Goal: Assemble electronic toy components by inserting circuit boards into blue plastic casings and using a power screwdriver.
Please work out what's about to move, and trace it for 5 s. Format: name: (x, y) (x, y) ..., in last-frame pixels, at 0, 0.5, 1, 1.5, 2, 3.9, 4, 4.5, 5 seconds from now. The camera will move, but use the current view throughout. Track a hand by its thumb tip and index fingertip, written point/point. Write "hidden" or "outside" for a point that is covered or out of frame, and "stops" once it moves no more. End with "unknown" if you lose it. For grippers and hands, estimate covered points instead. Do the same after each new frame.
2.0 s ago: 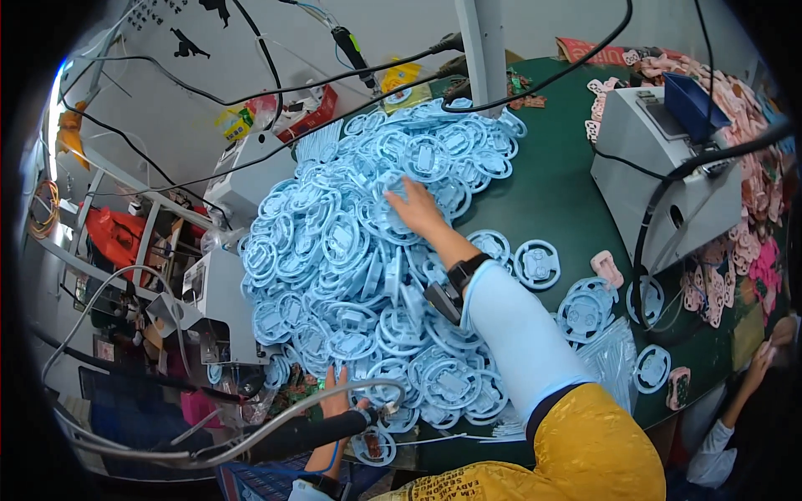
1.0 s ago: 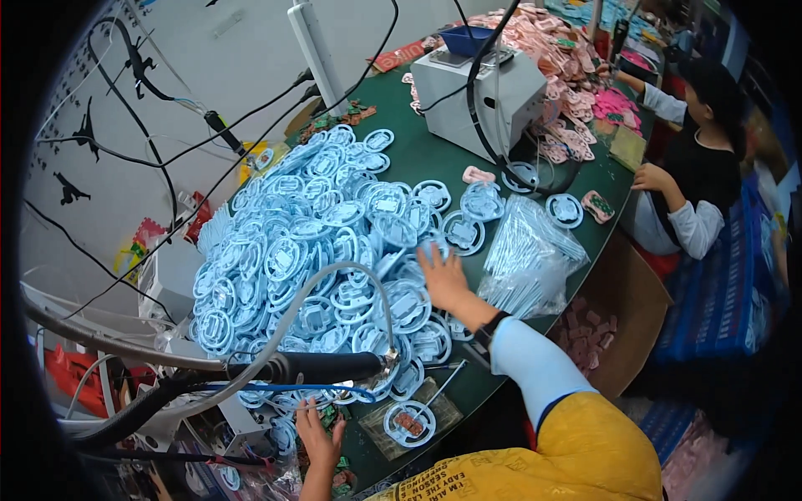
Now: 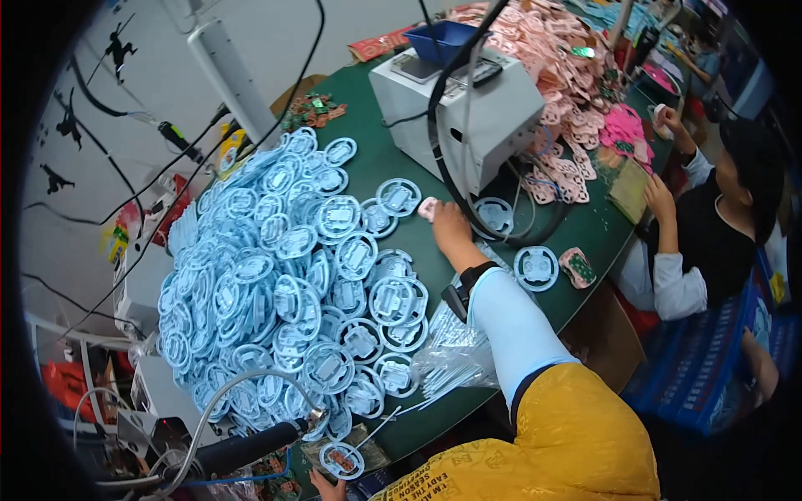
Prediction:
small pink plastic casing: (429, 208) (557, 238) hidden hidden hidden hidden hidden hidden hidden
left hand: (345, 476)/(314, 467) (346, 481)/(312, 470) (352, 471)/(316, 465) (354, 463)/(319, 462) outside outside outside outside outside
right hand: (430, 224)/(435, 209) (558, 246)/(569, 236) (411, 302)/(414, 298) (388, 474)/(371, 467) (343, 474)/(323, 470) (312, 450)/(317, 450) (317, 411)/(313, 401) outside outside

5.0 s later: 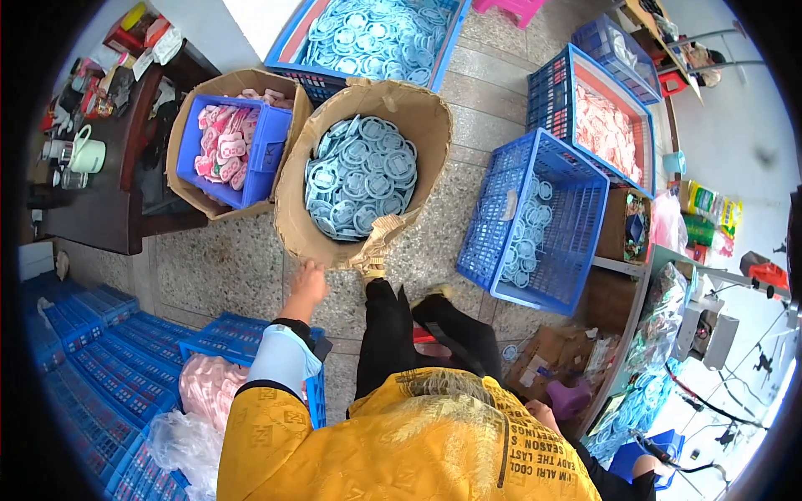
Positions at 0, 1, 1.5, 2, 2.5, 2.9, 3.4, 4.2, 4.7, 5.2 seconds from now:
brown and green cardboard box of blue casings: (363, 175) (369, 149) (381, 152) (381, 183) (380, 184) (380, 181) (373, 162) (389, 169) (443, 189) (515, 252)
left hand: (324, 287)/(321, 267) (324, 209)/(320, 206) (327, 222)/(323, 222) (314, 256)/(309, 258) (317, 255)/(312, 258) (319, 253)/(313, 255) (311, 226)/(306, 224) (345, 167)/(342, 162) (382, 157)/(376, 146) (352, 33)/(357, 14)
right hand: (522, 411)/(524, 412) (404, 424)/(410, 423) (390, 432)/(393, 432) (440, 417)/(445, 414) (429, 423)/(436, 419) (431, 420)/(437, 417) (408, 410)/(414, 409) (390, 395)/(393, 396) (376, 229)/(423, 183) (565, 256)/(562, 280)

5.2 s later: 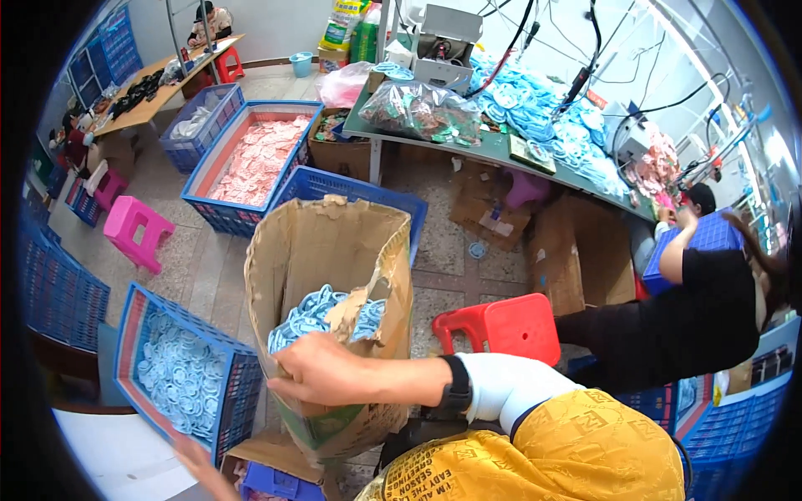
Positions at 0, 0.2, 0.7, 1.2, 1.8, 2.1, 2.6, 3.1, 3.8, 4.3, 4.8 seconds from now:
brown and green cardboard box of blue casings: (332, 326) (354, 306) (535, 152) (529, 75) (557, 66) (572, 74) hidden hidden (534, 106) (552, 102) (537, 115)
black hanging power screwdriver: (575, 88) (575, 88) (575, 88) (575, 88) (575, 88) (575, 88) (575, 88) (568, 98) (599, 88) stops
right hand: (274, 383)/(296, 372) (280, 356)/(311, 344) (438, 61)/(470, 78) outside outside outside (611, 77)/(608, 77) (561, 107)/(553, 107) (565, 128)/(545, 108) (550, 86)/(543, 90) (540, 102)/(532, 105)

